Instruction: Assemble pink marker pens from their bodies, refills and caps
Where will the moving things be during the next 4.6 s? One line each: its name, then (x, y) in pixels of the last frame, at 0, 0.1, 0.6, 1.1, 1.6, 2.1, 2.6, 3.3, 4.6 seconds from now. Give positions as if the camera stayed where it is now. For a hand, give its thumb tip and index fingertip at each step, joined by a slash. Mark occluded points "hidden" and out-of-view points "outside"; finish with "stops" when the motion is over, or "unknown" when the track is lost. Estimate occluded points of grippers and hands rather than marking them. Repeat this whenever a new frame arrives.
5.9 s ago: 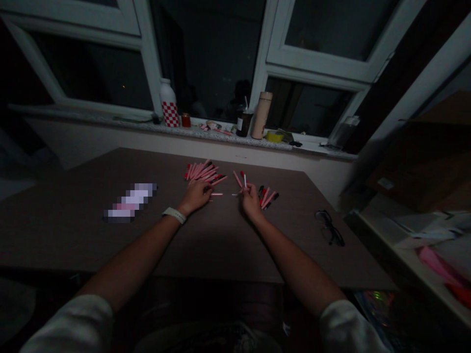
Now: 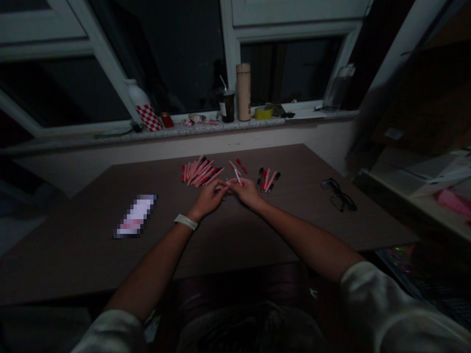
pink marker pen body: (226, 185) (226, 185) (225, 185) (224, 185) (224, 184) (226, 184) (226, 185) (225, 187) (215, 190)
left hand: (230, 189)/(227, 189) (230, 188)/(227, 189) (227, 185)/(224, 185) (226, 185)/(223, 184) (227, 186)/(224, 184) (227, 187)/(225, 183) (227, 191)/(227, 183) (229, 193)/(227, 183) (215, 190)/(215, 185)

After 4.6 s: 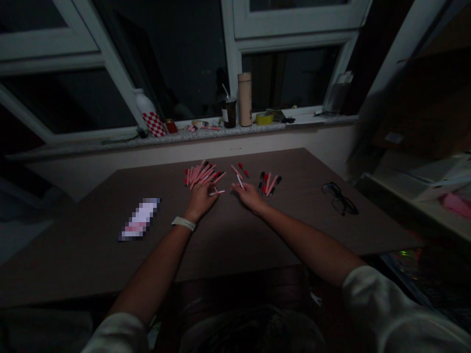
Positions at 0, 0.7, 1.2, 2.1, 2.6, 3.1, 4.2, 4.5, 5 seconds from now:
pink marker pen body: (217, 193) (219, 194) (221, 194) (230, 185) (234, 181) (233, 180) (230, 189) (226, 186) (223, 186)
white pen refill: (240, 182) (240, 182) (241, 182) (246, 177) (252, 174) (251, 174) (241, 181) (237, 184) (231, 186)
left hand: (218, 194)/(218, 189) (216, 195)/(219, 188) (220, 194)/(220, 186) (222, 186)/(221, 177) (225, 186)/(227, 184) (224, 186)/(227, 185) (228, 191)/(230, 185) (224, 184)/(227, 183) (221, 181)/(225, 183)
right hand: (232, 184)/(232, 191) (233, 187)/(232, 190) (233, 187)/(234, 189) (238, 179)/(238, 185) (243, 174)/(243, 182) (244, 175)/(243, 181) (234, 181)/(235, 194) (230, 183)/(232, 198) (229, 186)/(230, 196)

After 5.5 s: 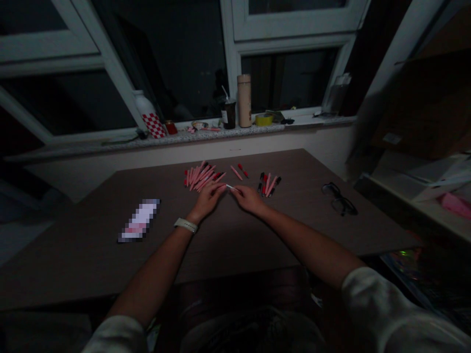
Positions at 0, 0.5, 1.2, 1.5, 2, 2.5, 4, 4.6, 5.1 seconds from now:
pink marker pen body: (220, 187) (223, 192) (227, 197) (227, 196) (228, 192) (229, 192) (227, 195) stops
left hand: (226, 188)/(228, 185) (228, 193)/(229, 189) (230, 198)/(230, 196) (230, 198)/(231, 194) (228, 194)/(231, 191) (228, 194)/(231, 192) (229, 196)/(232, 194) stops

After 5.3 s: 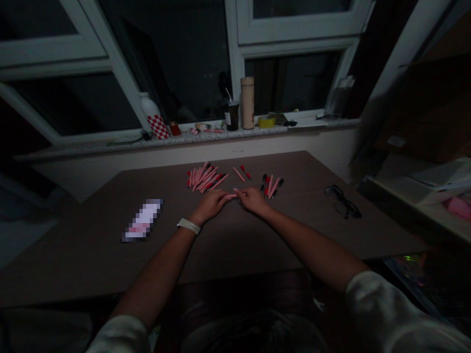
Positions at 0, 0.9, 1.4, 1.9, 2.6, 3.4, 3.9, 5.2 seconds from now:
pink marker pen body: (230, 196) (230, 193) (231, 188) (232, 189) (226, 186) (220, 183) stops
pink marker pen body: (239, 174) (239, 174) (239, 174) (239, 174) (239, 174) (239, 174) (238, 175) (242, 187)
left hand: (233, 198)/(233, 197) (229, 194)/(231, 195) stops
right hand: (234, 190)/(237, 200) (237, 185)/(239, 198) (239, 185)/(241, 189) (244, 181)/(244, 182) (247, 185)/(246, 182) (242, 191)/(242, 186) (245, 181)/(249, 178) (235, 194)/(234, 194)

